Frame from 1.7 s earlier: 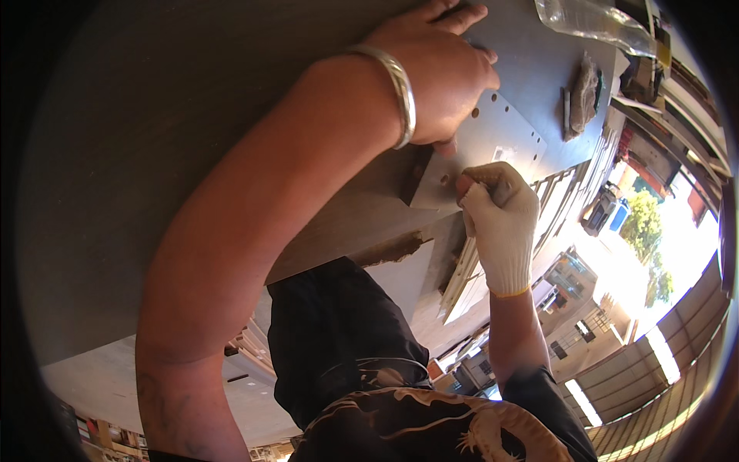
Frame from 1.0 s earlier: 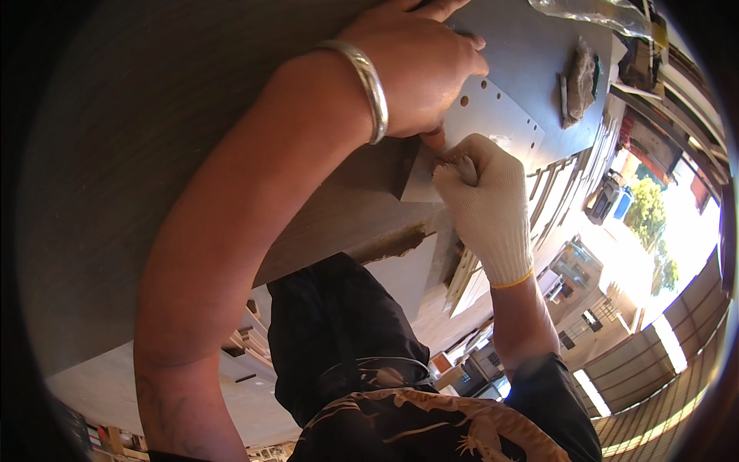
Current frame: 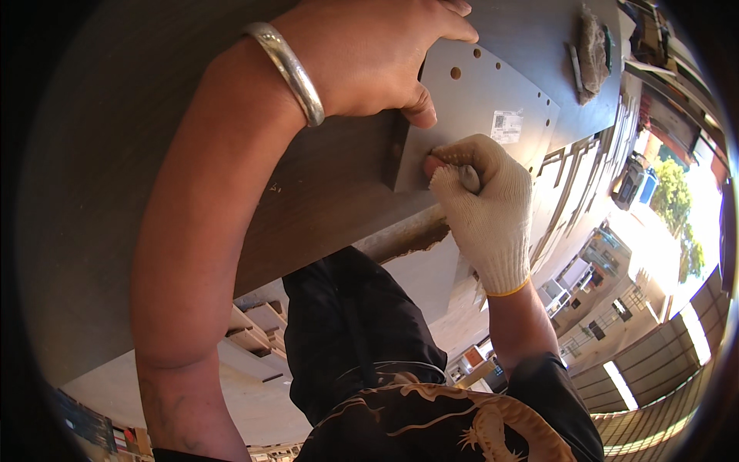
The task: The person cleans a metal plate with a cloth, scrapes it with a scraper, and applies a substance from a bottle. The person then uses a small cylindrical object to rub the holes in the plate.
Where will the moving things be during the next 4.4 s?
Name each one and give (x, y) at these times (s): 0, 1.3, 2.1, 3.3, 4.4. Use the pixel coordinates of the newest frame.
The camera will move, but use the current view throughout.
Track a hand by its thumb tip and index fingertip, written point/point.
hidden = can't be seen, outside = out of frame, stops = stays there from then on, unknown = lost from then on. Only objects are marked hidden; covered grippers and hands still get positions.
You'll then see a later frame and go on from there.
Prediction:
small gray cylindrical stick: (466, 177) (441, 177) (460, 196) (455, 196) (432, 212)
right hand: (435, 169)/(438, 158) (439, 166)/(438, 148) (435, 184)/(438, 171) (426, 182)/(430, 176) (422, 193)/(418, 191)

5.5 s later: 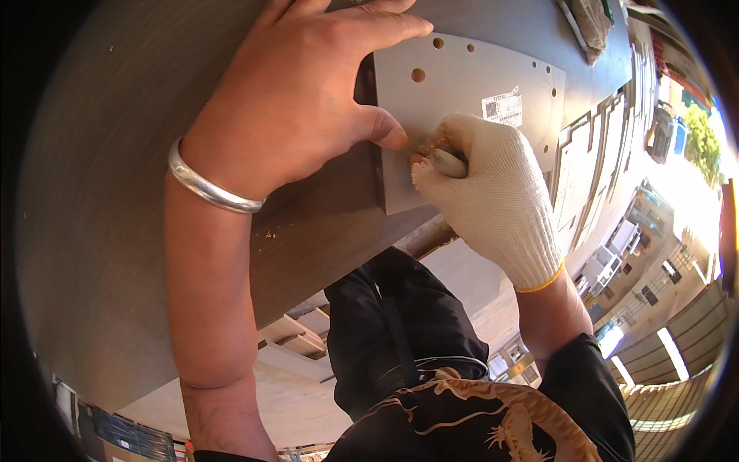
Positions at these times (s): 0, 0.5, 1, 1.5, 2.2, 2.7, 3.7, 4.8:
gray plate with holes and label: (471, 104) (459, 113) (457, 112) (458, 116) (462, 116) (452, 118) (473, 116) (486, 93)
small gray cylindrical stick: (446, 163) (547, 156) (595, 157) (588, 157) (584, 157) (580, 141) (569, 105) outside
beige cloth: (590, 23) (590, 23) (590, 23) (590, 23) (590, 23) (590, 23) (590, 23) (640, 17)
left hand: (392, 129)/(417, 23) (373, 138)/(392, 18) (372, 155)/(341, 20) (368, 166)/(313, 27) (356, 171)/(324, 25) unknown
right hand: (422, 158)/(435, 155) (514, 130)/(507, 117) (561, 131)/(548, 114) (555, 132)/(537, 117) (549, 128)/(539, 121) (552, 125)/(543, 130) (542, 118)/(523, 103) (602, 27)/(595, 10)

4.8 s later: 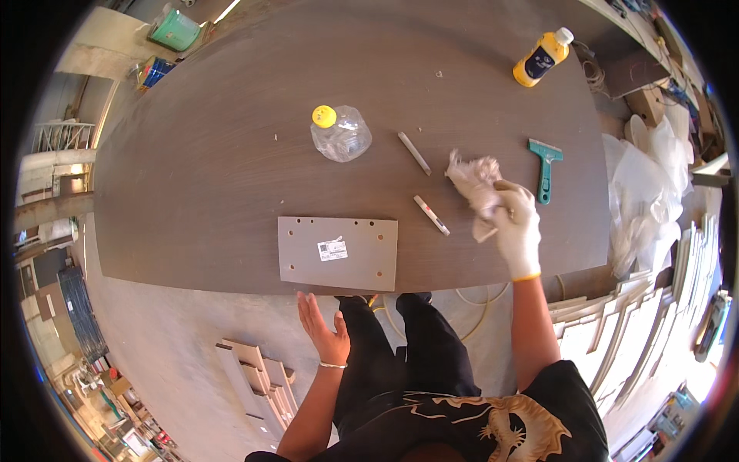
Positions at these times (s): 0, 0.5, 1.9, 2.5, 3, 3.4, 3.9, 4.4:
gray plate with holes and label: (338, 252) (338, 252) (338, 252) (338, 252) (338, 252) (338, 252) (358, 240) (414, 210)
beige cloth: (477, 187) (474, 206) (387, 186) (364, 186) (363, 182) (388, 187) (344, 186) (296, 247)
clear plastic bottle with yellow cap: (341, 133) (341, 133) (294, 151) (253, 166) (271, 150) stops
left hand: (338, 311)/(308, 293) (351, 301)/(334, 275) (296, 165)/(304, 143) (274, 173)/(279, 164) (287, 159)/(261, 149) (310, 240)/(287, 221) (418, 283)/(402, 254) (431, 280)/(422, 254)
right hand: (498, 210)/(495, 194) (522, 223)/(493, 197) (415, 174)/(395, 168) (390, 172)/(368, 167) (399, 169)/(373, 166) (416, 184)/(393, 175) (364, 220)/(351, 201) (306, 268)/(288, 257)

